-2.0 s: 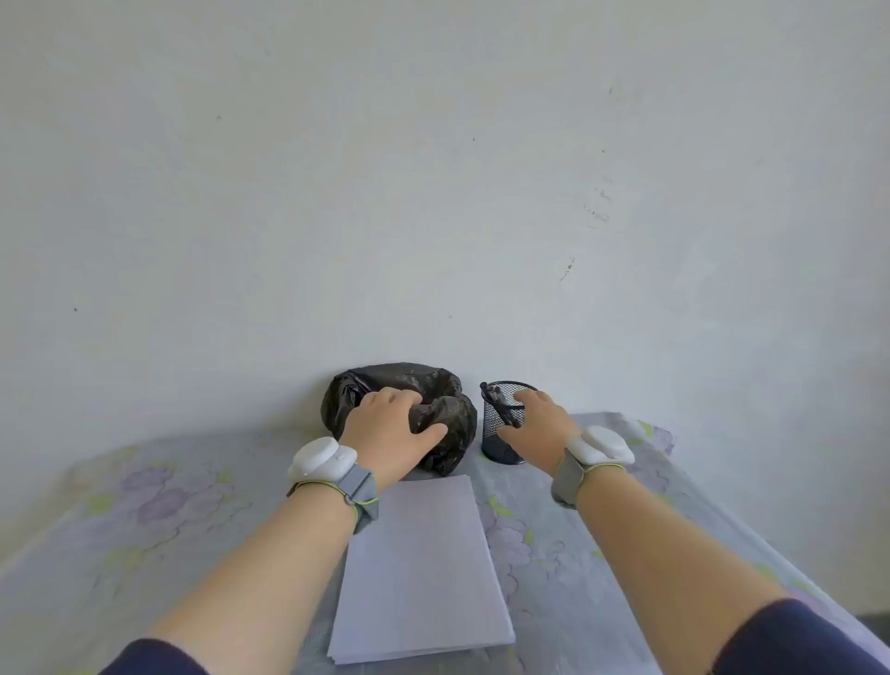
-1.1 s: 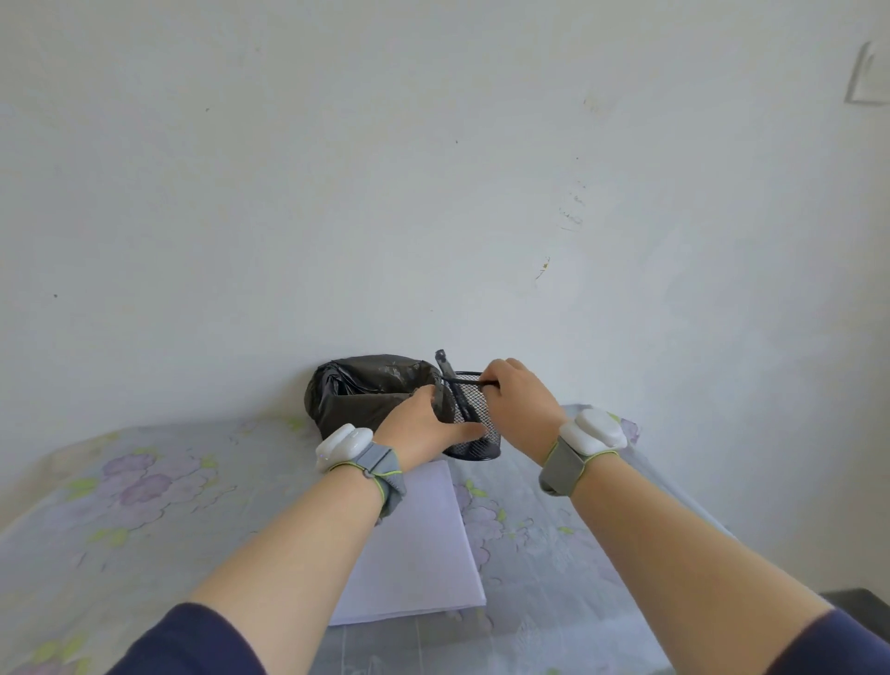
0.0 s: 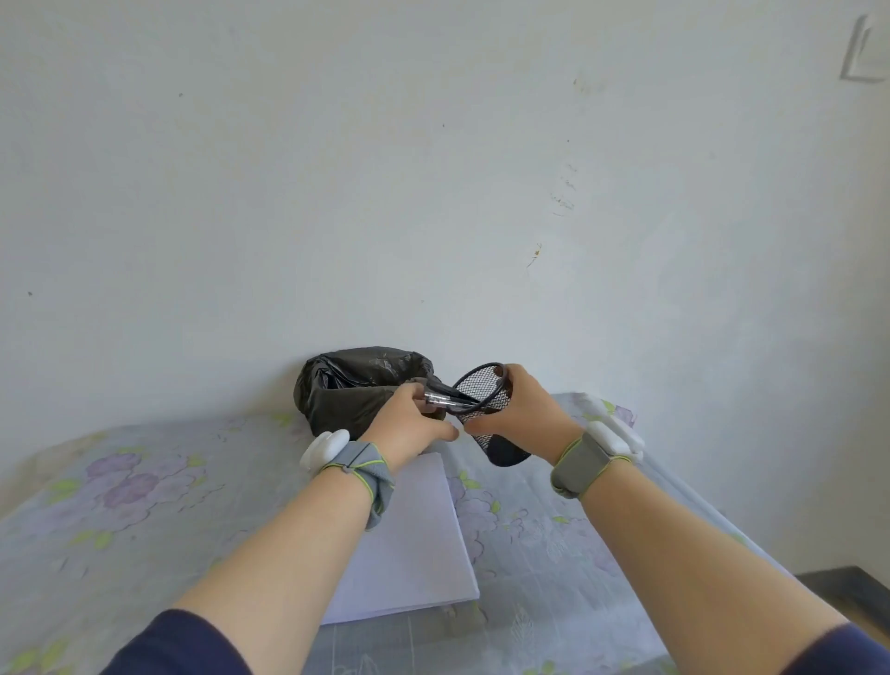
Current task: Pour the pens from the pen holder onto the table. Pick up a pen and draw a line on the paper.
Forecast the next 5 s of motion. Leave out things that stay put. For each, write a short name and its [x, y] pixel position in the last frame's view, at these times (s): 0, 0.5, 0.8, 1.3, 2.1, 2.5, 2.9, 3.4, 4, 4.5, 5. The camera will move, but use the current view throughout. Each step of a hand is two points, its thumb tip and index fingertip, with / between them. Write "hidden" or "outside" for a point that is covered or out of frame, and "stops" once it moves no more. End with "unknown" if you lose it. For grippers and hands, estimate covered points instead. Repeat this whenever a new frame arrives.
black mesh pen holder: [491, 413] [500, 421] [506, 422] [575, 393] [483, 383] [474, 394] [465, 399] stops
black pen: hidden hidden hidden [483, 460] [483, 460] [483, 460] [483, 460] [472, 463] [455, 444] [428, 411] [431, 405]
left hand: [460, 434]/[431, 392] [455, 460]/[444, 405] [452, 467]/[444, 418] [454, 470]/[445, 426] [436, 451]/[432, 440] [439, 457]/[433, 443] [439, 451]/[432, 448] [423, 456]/[421, 453] [440, 450]/[433, 434] [407, 430]/[411, 434] [416, 422]/[407, 446]
right hand: [463, 424]/[489, 378] [500, 444]/[488, 385] [512, 441]/[478, 398] [545, 408]/[536, 375] [467, 387]/[507, 368] [466, 402]/[511, 383] [504, 420]/[497, 407] [501, 453]/[480, 448] [475, 439]/[461, 435] [437, 396]/[452, 405] [418, 402]/[420, 422]

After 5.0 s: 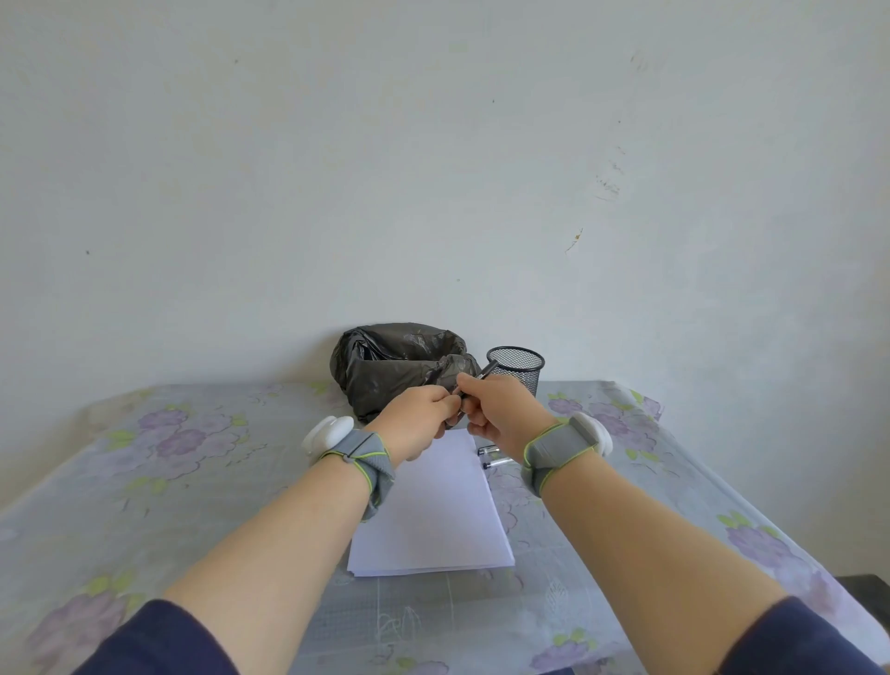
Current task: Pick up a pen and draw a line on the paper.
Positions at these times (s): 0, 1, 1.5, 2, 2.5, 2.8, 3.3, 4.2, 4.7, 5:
black pen: [476, 380] [484, 409] [486, 414] [488, 413] [493, 415] [497, 382] [480, 382] [443, 414] [445, 396] [470, 400]
left hand: [457, 396]/[448, 419] [443, 466]/[426, 446] [444, 472]/[426, 448] [445, 470]/[437, 447] [445, 469]/[435, 445] [436, 382]/[432, 418] [424, 368]/[444, 407] [416, 385]/[425, 439] [426, 359]/[434, 412] [420, 353]/[437, 385]
right hand: [458, 377]/[461, 396] [479, 410]/[471, 418] [484, 418]/[479, 429] [482, 413]/[480, 428] [486, 417]/[484, 426] [481, 383]/[483, 390] [470, 369]/[468, 385] [427, 396]/[435, 416] [445, 416]/[429, 402] [466, 401]/[458, 391]

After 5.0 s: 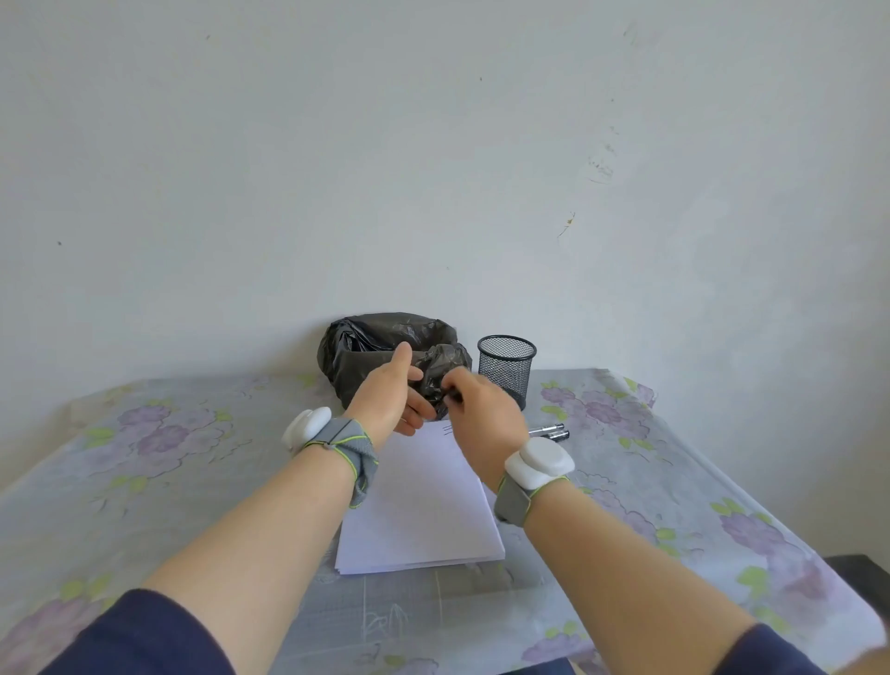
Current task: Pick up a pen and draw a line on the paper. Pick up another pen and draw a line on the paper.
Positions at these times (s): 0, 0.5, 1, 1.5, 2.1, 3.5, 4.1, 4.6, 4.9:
black pen: [455, 392] [500, 337] [492, 362] stops
clear pen with black grip: [545, 430] [545, 430] [545, 430] [489, 439] [456, 418] [492, 364] [475, 403] [479, 402] [483, 399]
left hand: [407, 344]/[425, 376] [399, 377]/[415, 404] [400, 384]/[411, 411] [406, 395]/[413, 413] [439, 428]/[436, 413] [437, 428]/[422, 424] [442, 468]/[431, 442] stops
right hand: [455, 392]/[447, 382] [506, 331]/[505, 337] [518, 360]/[502, 357] [496, 428]/[488, 429] [473, 412]/[451, 415] [467, 371]/[464, 378] [467, 405]/[466, 417] [471, 409]/[469, 420] [477, 406]/[475, 417]

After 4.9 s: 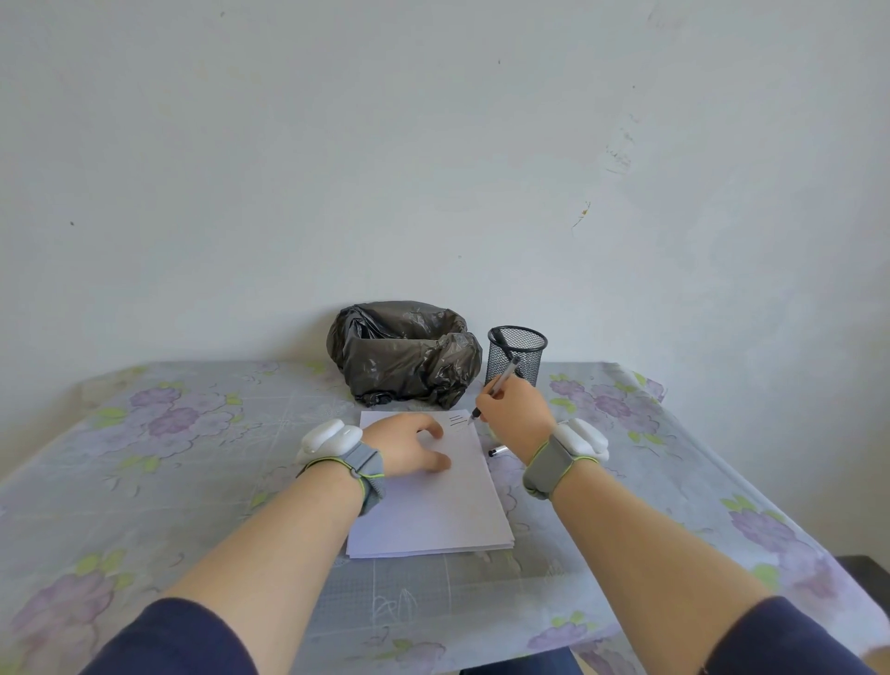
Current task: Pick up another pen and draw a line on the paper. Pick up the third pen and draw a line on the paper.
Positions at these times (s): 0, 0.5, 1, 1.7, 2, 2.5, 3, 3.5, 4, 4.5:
clear pen with black grip: [495, 388] [502, 385] [502, 354] [490, 372] [494, 373] [503, 364] [481, 361] [514, 341] [505, 353] [505, 353]
clear pen with black grip: [499, 450] [499, 450] [499, 450] [499, 450] [499, 450] [499, 450] [499, 450] [499, 450] [499, 450] [516, 437]
left hand: [450, 458]/[440, 431] [449, 456]/[440, 430] [414, 368]/[438, 408] [437, 417]/[452, 401] [467, 386]/[465, 414] [462, 371]/[465, 397] [463, 336]/[475, 387] [430, 386]/[441, 411] stops
right hand: [486, 396]/[484, 407] [491, 393]/[490, 405] [475, 370]/[473, 374] [463, 377]/[463, 390] [484, 362]/[480, 377] [482, 361]/[486, 374] [494, 363]/[477, 354] [513, 343]/[528, 314] [522, 400]/[500, 404] [528, 434]/[515, 428]

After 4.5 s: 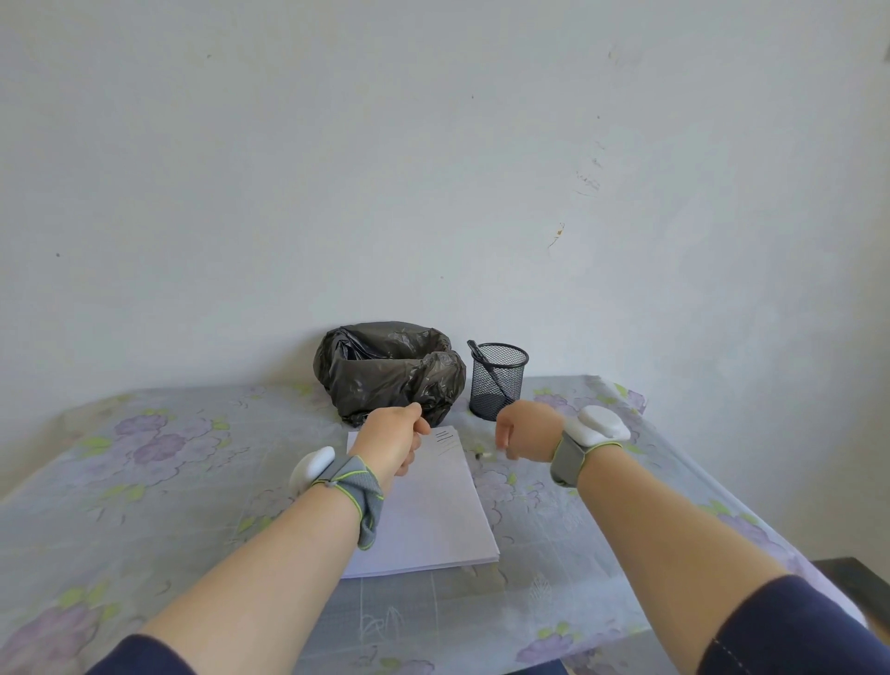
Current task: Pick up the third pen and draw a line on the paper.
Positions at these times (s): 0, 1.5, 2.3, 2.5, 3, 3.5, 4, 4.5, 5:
clear pen with black grip: [491, 452] [448, 447] [471, 457] [463, 468] [463, 468] [472, 459] [467, 460] [475, 460] [441, 440]
left hand: [414, 406]/[426, 429] [453, 430]/[443, 460] [451, 476]/[417, 458] [451, 476]/[416, 456] [451, 477]/[416, 459] [450, 478]/[416, 459] [451, 479]/[416, 459] [451, 468]/[414, 460] [392, 388]/[417, 432]
right hand: [513, 449]/[501, 443] [449, 442]/[447, 422] [476, 450]/[459, 447] [470, 459]/[454, 457] [473, 458]/[452, 458] [483, 451]/[463, 452] [479, 452]/[460, 453] [490, 452]/[472, 453] [459, 433]/[438, 428]

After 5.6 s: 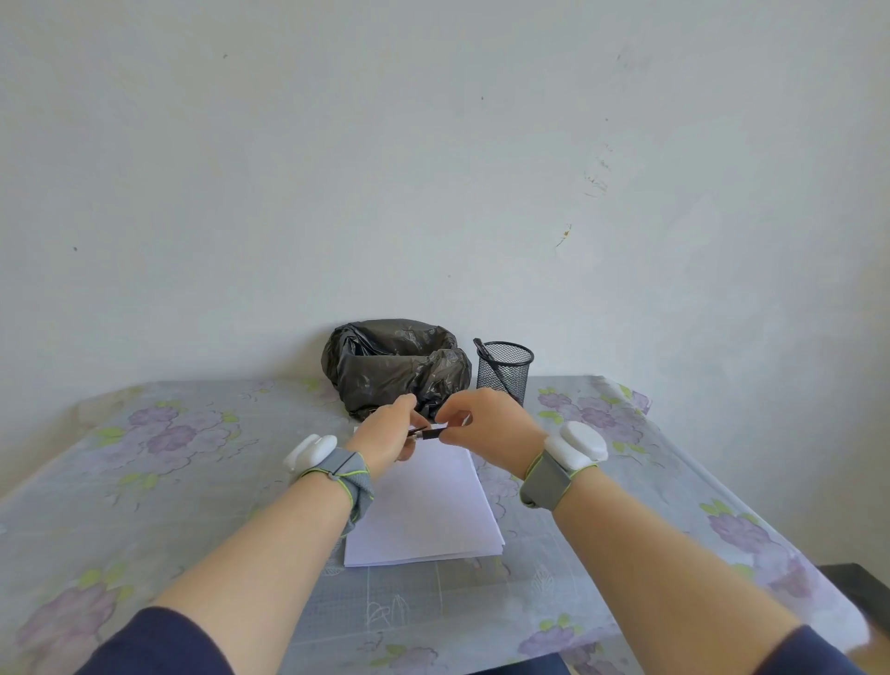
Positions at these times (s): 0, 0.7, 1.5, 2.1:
clear pen with black grip: [439, 429] [445, 422] [420, 409] [433, 341]
left hand: [409, 396]/[431, 432] [399, 404]/[405, 419] [375, 384]/[369, 418] [378, 388]/[373, 411]
right hand: [444, 431]/[435, 422] [430, 426]/[427, 428] [455, 403]/[448, 401] [463, 339]/[454, 332]

